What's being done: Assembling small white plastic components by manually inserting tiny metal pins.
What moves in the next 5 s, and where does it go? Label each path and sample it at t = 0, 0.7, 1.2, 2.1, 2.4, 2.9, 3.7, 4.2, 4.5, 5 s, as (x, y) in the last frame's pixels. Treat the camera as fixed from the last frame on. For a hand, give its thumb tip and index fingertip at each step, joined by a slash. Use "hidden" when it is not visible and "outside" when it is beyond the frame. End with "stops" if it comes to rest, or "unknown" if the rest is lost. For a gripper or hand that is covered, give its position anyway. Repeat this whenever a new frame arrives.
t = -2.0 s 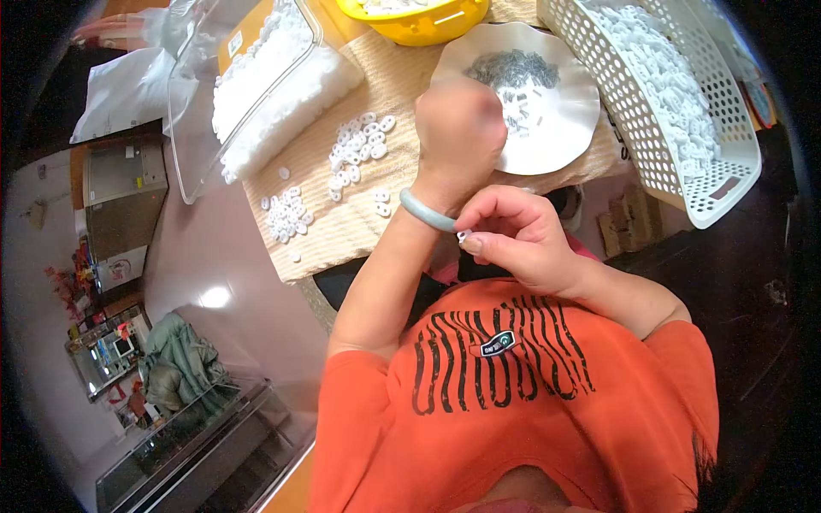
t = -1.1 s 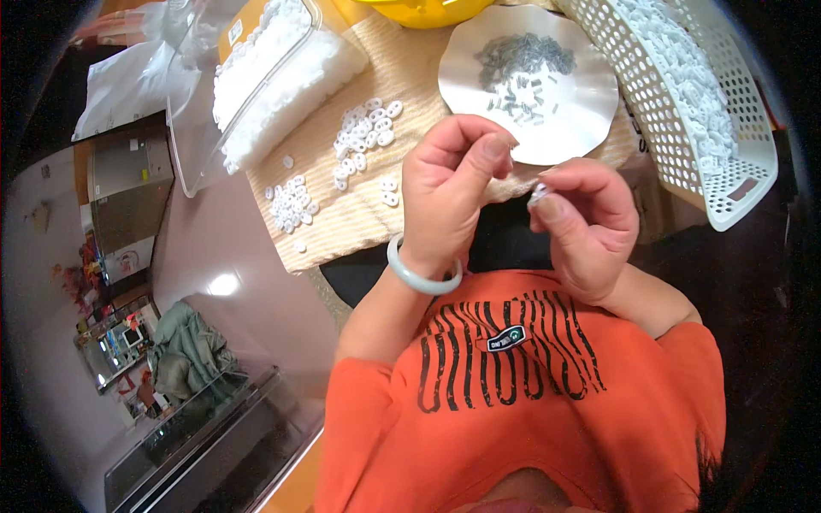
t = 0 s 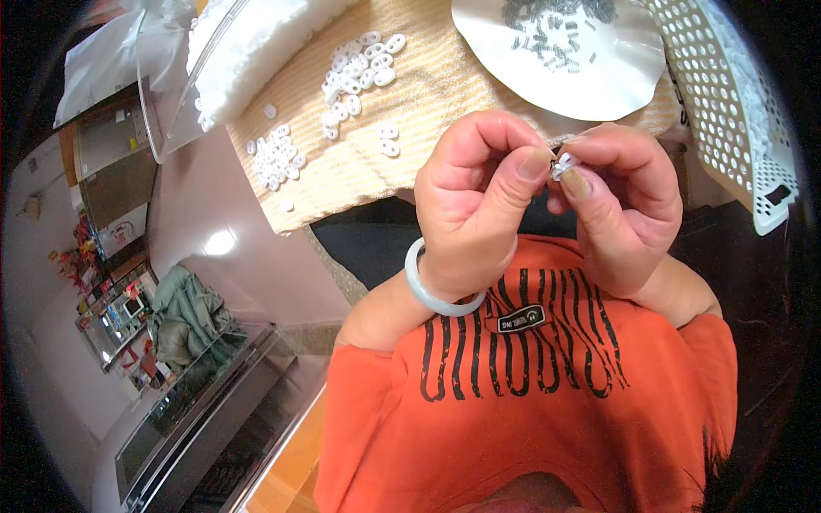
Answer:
small white plastic plunger: (562, 165) (561, 161) (559, 163) (553, 158) (545, 150) (533, 152) (557, 185) (549, 219) (539, 216) (530, 219)
tiny metal spring: (552, 163) (552, 158) hidden hidden hidden hidden (544, 182) (535, 217) (524, 215) (520, 217)
white two-hole plastic housing: (387, 132) (387, 132) (387, 132) (387, 132) (387, 132) (376, 135) (411, 269) (434, 258) (464, 236) (485, 261)
left hand: (536, 157)/(535, 145) (529, 151)/(532, 141) (544, 162)/(535, 157) (537, 152)/(539, 155) (527, 141)/(533, 142) (393, 137)/(384, 122) (466, 238)/(479, 181) (457, 195)/(490, 184) (489, 216)/(504, 162) (504, 239)/(492, 185)
right hand: (572, 180)/(573, 153) (572, 173)/(573, 146) (567, 176)/(569, 150) (559, 172)/(562, 156) (555, 160)/(556, 139) (544, 156)/(544, 140) (566, 197)/(572, 173) (560, 230)/(564, 209) (552, 226)/(550, 206) (551, 228)/(543, 208)

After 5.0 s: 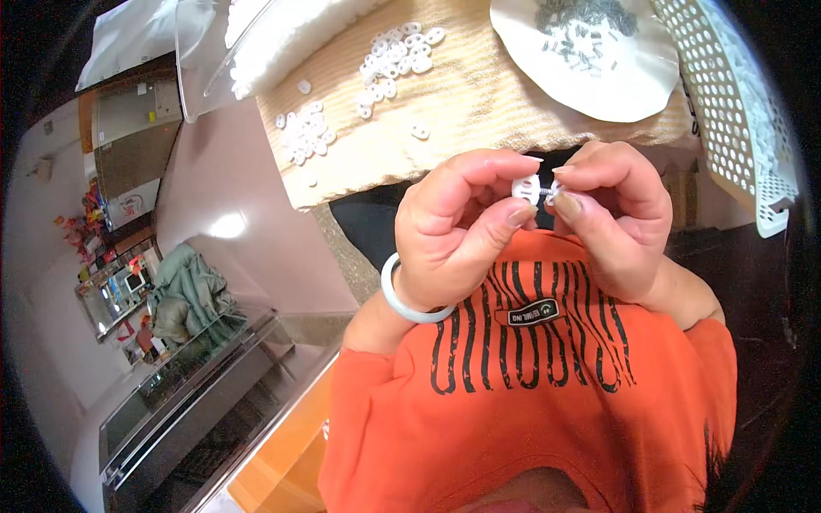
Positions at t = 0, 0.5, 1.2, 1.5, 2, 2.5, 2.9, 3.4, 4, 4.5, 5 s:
small white plastic plunger: (553, 194) (553, 189) (544, 181) hidden hidden hidden (537, 212) (542, 253) (550, 263) (513, 197) hidden
white two-hole plastic housing: (526, 191) (520, 184) (517, 181) (515, 185) (516, 184) (522, 196) (527, 209) (534, 247) (542, 263) (508, 193) hidden
left hand: (528, 209)/(519, 160) (517, 201)/(515, 162) (515, 201)/(510, 163) (505, 195)/(507, 167) (512, 189)/(513, 161) (512, 201)/(517, 174) (516, 210)/(497, 160) (518, 235)/(523, 242) (521, 262)/(533, 241) (480, 191)/(510, 203) unknown
right hand: (571, 203)/(565, 183) (568, 198)/(566, 179) (556, 188)/(556, 166) (550, 192)/(543, 189) (530, 181)/(535, 178) (526, 194)/(525, 156) (540, 227)/(519, 181) (534, 266)/(524, 220) (529, 280)/(537, 248) (544, 220)/(524, 158) (480, 211)/(473, 187)

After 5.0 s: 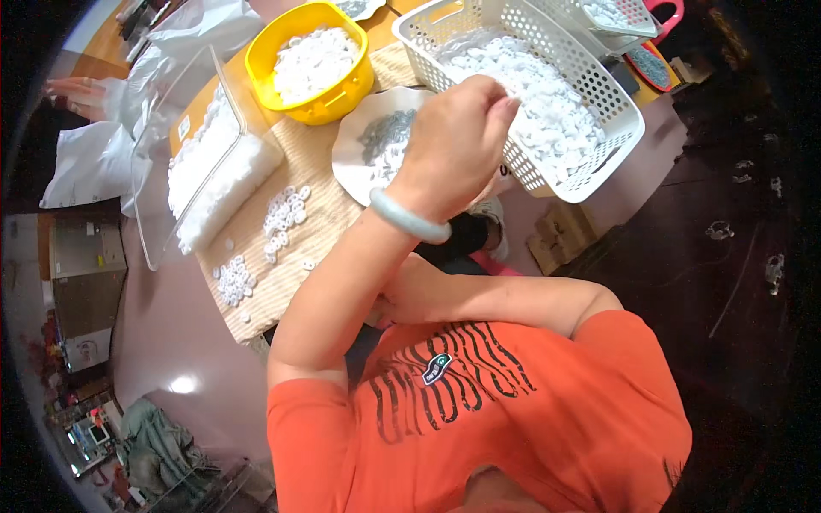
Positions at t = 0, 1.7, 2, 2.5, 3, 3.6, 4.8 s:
left hand: (512, 109)/(503, 107) (299, 210)/(294, 207) (308, 209)/(301, 206) (296, 194)/(288, 187) (314, 205)/(308, 202) (301, 211)/(298, 207) (349, 246)/(351, 246)
right hand: (355, 304)/(349, 290) (379, 306)/(376, 291) (381, 305)/(377, 291) (379, 309)/(379, 293) (379, 308)/(382, 291) (380, 308)/(381, 293) (371, 251)/(366, 244)

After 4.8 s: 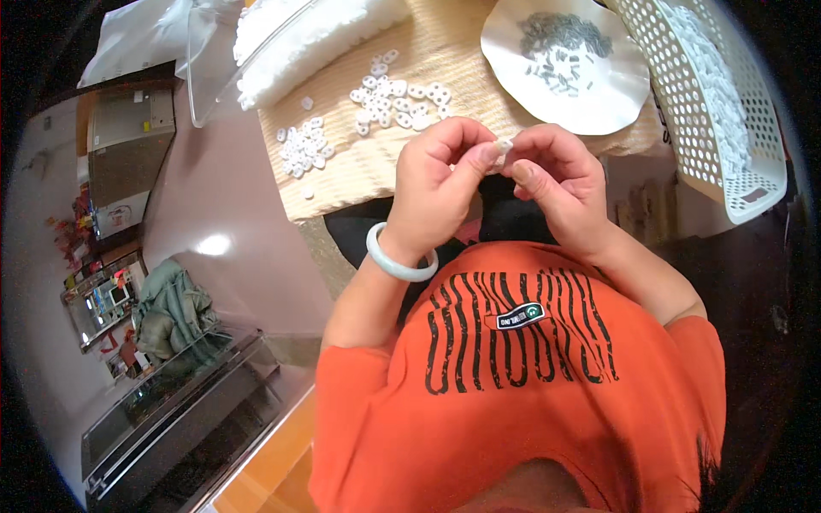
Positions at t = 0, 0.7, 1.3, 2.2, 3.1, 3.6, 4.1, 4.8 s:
small white plastic plunger: (503, 147) (519, 163) (506, 191) (506, 187) (573, 185) (570, 180) (565, 175) (559, 167)
tiny metal spring: hidden hidden hidden hidden hidden (566, 173) (558, 171) (548, 169)
left hand: (491, 145)/(492, 145) (481, 159)/(483, 155) (533, 63)/(533, 66) (554, 76)/(552, 68) (561, 172)/(545, 147) (557, 171)/(538, 149) (562, 180)/(548, 166) (521, 154)/(523, 143)
right hand: (520, 163)/(512, 151) (524, 168)/(520, 169) (510, 198)/(498, 188) (507, 193)/(497, 183) (581, 203)/(578, 166) (576, 198)/(574, 165) (568, 203)/(569, 179) (569, 175)/(563, 150)

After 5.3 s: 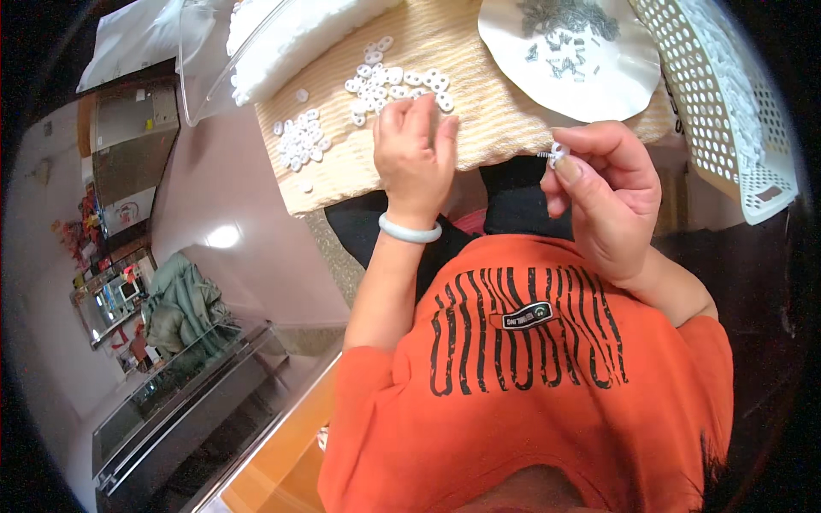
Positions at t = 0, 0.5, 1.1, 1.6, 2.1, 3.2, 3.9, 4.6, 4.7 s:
small white plastic plunger: (557, 155) (550, 155) (556, 165) (556, 174) (546, 178) (538, 183) (522, 190) (522, 202) (522, 203)
tiny metal spring: (544, 155) (537, 155) (543, 169) (543, 177) (535, 182) hidden hidden hidden hidden
white two-hole plastic housing: hidden hidden (529, 178) (516, 177) (517, 178) (525, 177) (511, 180) (517, 192) (517, 192)
left hand: (448, 118)/(432, 103) (431, 109)/(435, 94) (521, 182)/(542, 158) (508, 174)/(525, 157) (515, 196)/(509, 153) (516, 188)/(519, 165) (501, 184)/(495, 168) (499, 178)/(506, 189) (500, 179)/(506, 192)
right hand: (566, 160)/(557, 133) (561, 160)/(551, 136) (573, 177)/(564, 146) (573, 182)/(563, 151) (560, 187)/(550, 161) (545, 190)/(538, 136) (525, 206)/(512, 165) (518, 215)/(510, 177) (518, 217)/(512, 180)

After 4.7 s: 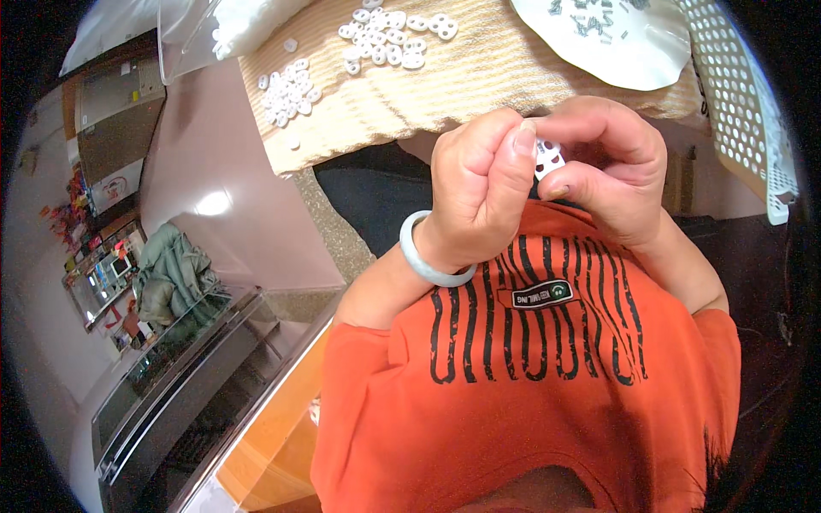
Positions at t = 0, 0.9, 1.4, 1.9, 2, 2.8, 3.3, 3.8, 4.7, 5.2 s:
small white plastic plunger: (549, 163) (553, 179) (534, 86) hidden hidden hidden hidden hidden hidden hidden
white two-hole plastic housing: (544, 150) (547, 175) (527, 79) hidden hidden hidden hidden hidden hidden hidden
small white oval plastic piece: hidden hidden hidden hidden hidden hidden (489, 73) (539, 112) (537, 120) (527, 120)
left hand: (525, 133)/(529, 149) (526, 161)/(542, 174) (503, 56)/(522, 86) (716, 48)/(706, 31) (617, 14)/(609, 2) (460, 40)/(448, 32) (484, 77)/(483, 74) (526, 133)/(531, 114) (534, 139)/(522, 116) (481, 111)/(476, 105)
right hand: (544, 179)/(540, 135) (540, 192)/(548, 162) (544, 124)/(541, 113) (484, 172)/(479, 160) (487, 187)/(489, 170) (504, 179)/(506, 159) (516, 132)/(521, 113) (545, 121)/(535, 115) (565, 110)/(540, 119) (540, 121)/(520, 107)

